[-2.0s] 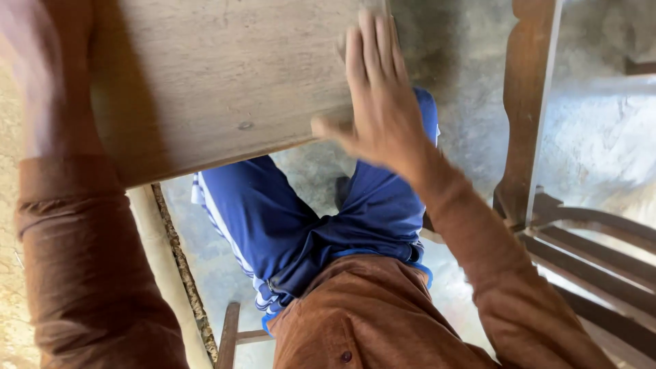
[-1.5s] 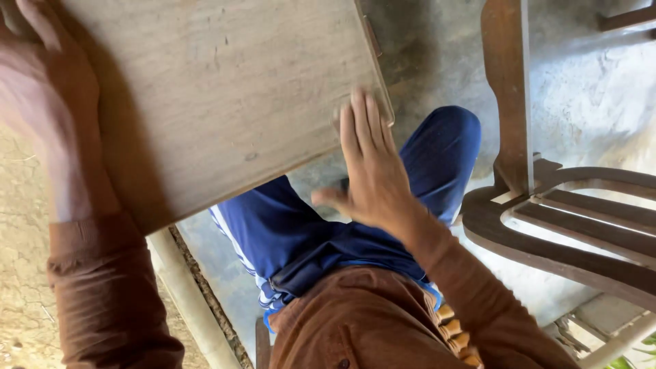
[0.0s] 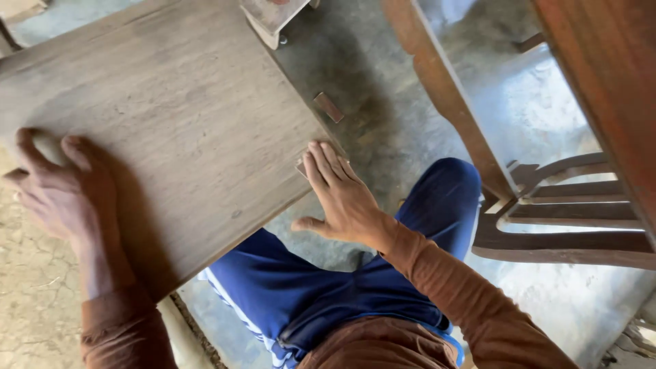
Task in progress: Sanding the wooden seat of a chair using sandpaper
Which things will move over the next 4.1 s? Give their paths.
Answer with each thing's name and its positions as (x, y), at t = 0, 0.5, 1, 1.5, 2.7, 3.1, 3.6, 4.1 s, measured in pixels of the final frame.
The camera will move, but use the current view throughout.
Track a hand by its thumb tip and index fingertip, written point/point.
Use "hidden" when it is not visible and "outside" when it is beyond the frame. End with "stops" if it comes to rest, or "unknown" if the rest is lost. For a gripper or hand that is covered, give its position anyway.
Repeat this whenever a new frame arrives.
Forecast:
wooden chair: (169, 128) (174, 128) hidden hidden (164, 126) (164, 135) (176, 139) (179, 156)
folded brown sandpaper piece: (320, 166) (320, 115) (323, 166) (338, 151) (296, 151) (286, 110) (303, 141) (297, 143)
left hand: (64, 135)/(28, 126) (62, 115)/(33, 108) unknown
right hand: (292, 215)/(306, 145) (291, 186)/(308, 115) (277, 232)/(294, 148) (289, 213)/(308, 138) (351, 105)/(296, 109) (349, 109)/(290, 111) (352, 111)/(294, 111) (354, 113)/(298, 120)

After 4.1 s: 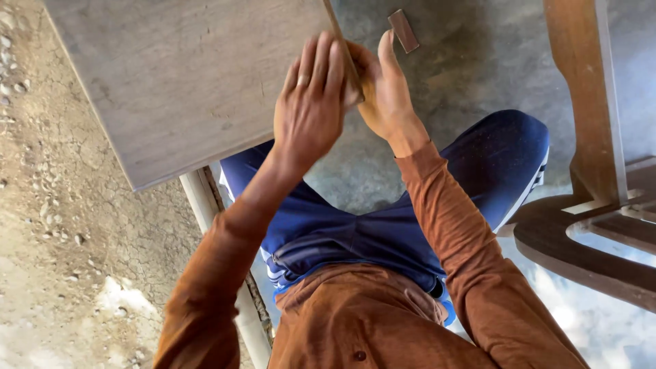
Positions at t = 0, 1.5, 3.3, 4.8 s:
wooden chair: (195, 62) (200, 74) (203, 50) (190, 28)
folded brown sandpaper piece: (323, 67) (304, 112) hidden (269, 15)
left hand: (355, 96)/(334, 53) (337, 133)/(326, 87) (254, 137)/(235, 110) (242, 140)/(230, 115)
right hand: (392, 34)/(331, 39) (388, 61)/(340, 58) unknown

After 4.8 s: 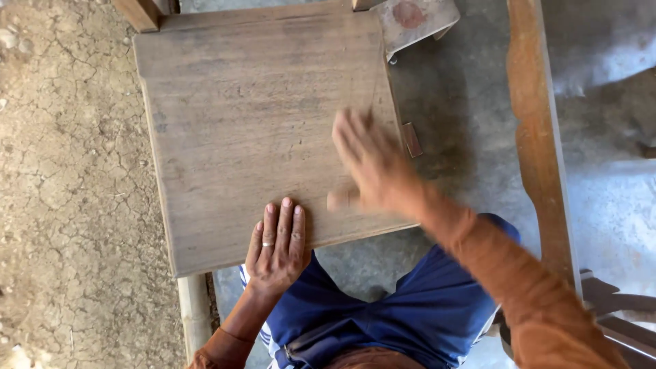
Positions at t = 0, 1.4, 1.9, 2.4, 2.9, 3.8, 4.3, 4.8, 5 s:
wooden chair: (275, 128) (282, 119) (273, 125) (279, 137) (291, 139) (275, 146) (278, 139) (278, 133) (275, 138)
folded brown sandpaper piece: (359, 138) (321, 112) (368, 112) (337, 175) (254, 192) (296, 71) (206, 130) (236, 136) (300, 133)
left hand: (298, 227)/(296, 206) (309, 230)/(303, 210) (302, 223)/(299, 210) (310, 240)/(296, 205) (170, 226)/(194, 199) (178, 238)/(195, 207) stops
right hand: (332, 190)/(338, 114) (300, 164)/(305, 98) (340, 179)/(340, 120) (313, 229)/(330, 157) (256, 262)/(240, 198) (256, 104)/(252, 73) (208, 167)/(201, 108) (227, 197)/(221, 131) (275, 190)/(292, 123)

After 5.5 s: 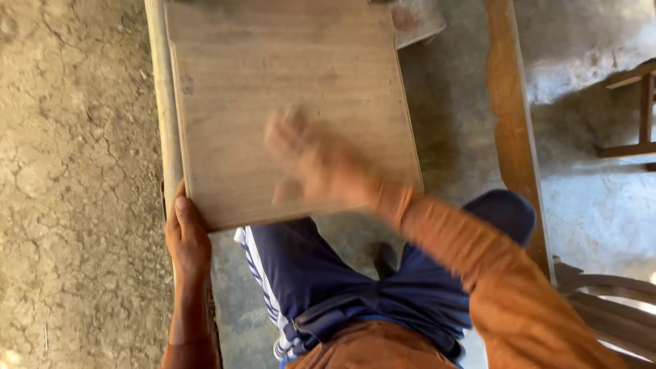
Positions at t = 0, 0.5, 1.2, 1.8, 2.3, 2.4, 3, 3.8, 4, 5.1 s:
wooden chair: (292, 103) (310, 118) (302, 121) (288, 105) (293, 102) (294, 98) (297, 100) (294, 100) (290, 99) (289, 106)
folded brown sandpaper piece: (289, 130) (363, 68) (364, 82) (343, 149) (326, 180) (274, 140) (288, 162) (327, 142) (338, 137) (345, 69)
left hand: (186, 201)/(191, 174) (195, 204)/(201, 184) (170, 203)/(191, 210) (122, 133)/(131, 146) (122, 131)/(133, 146) (123, 129)/(134, 145) (125, 124)/(136, 136) (126, 117)/(135, 117) (123, 116)/(130, 110) (123, 125)/(131, 125)
right hand: (281, 202)/(276, 133) (331, 88)/(338, 46) (353, 90)/(361, 50) (346, 166)/(330, 129) (319, 188)/(302, 150) (276, 158)/(260, 121) (282, 184)/(257, 151) (223, 81)/(194, 76) (332, 145)/(310, 111) (345, 84)/(327, 50)

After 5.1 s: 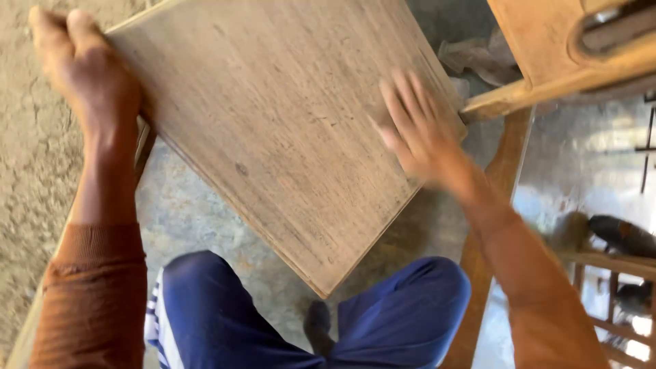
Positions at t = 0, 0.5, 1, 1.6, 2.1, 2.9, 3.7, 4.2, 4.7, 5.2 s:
wooden chair: (308, 113) (303, 113) (290, 116) (287, 100) (267, 121) (270, 118) (252, 140) (277, 134) (281, 126) (303, 117)
folded brown sandpaper piece: (393, 113) (413, 105) (345, 183) (225, 136) (271, 198) (91, 64) (216, 95) (304, 142) (388, 118) (417, 119)
left hand: (79, 16)/(92, 23) (81, 26)/(92, 39) (67, 21)/(64, 2) (58, 28)/(87, 22) (59, 15)/(112, 20) (39, 26)/(85, 8) outside/(77, 16) (34, 14)/(90, 47) (37, 18)/(92, 57) (120, 59)/(92, 57)
right hand: (383, 128)/(385, 81) (395, 119)/(401, 75) (330, 194)/(328, 145) (219, 156)/(203, 101) (257, 216)/(241, 164) (83, 95)/(50, 24) (199, 138)/(190, 63) (276, 170)/(276, 114) (359, 144)/(375, 96) (370, 154)/(406, 96)

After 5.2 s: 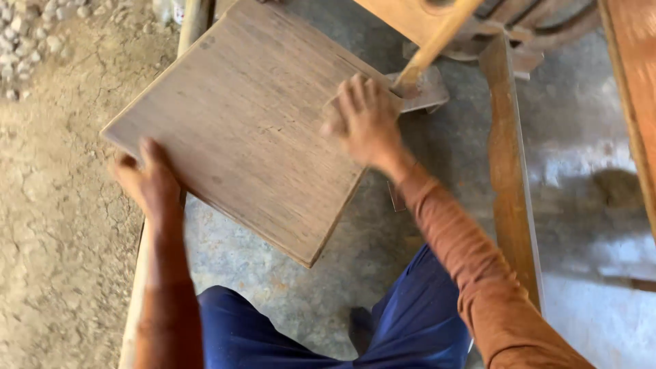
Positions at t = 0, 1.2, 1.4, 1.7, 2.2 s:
wooden chair: (261, 123) (292, 103) (309, 99) stops
folded brown sandpaper piece: (348, 106) (355, 142) (379, 135) (363, 160) (372, 100)
left hand: (156, 141)/(141, 149) (194, 150)/(181, 152) (234, 164)/(211, 150) (341, 158)/(357, 147) (380, 117)/(362, 95)
right hand: (325, 139)/(338, 96) (342, 147)/(352, 129) (363, 140)/(361, 141) (351, 189)/(350, 171) (439, 120)/(429, 106)

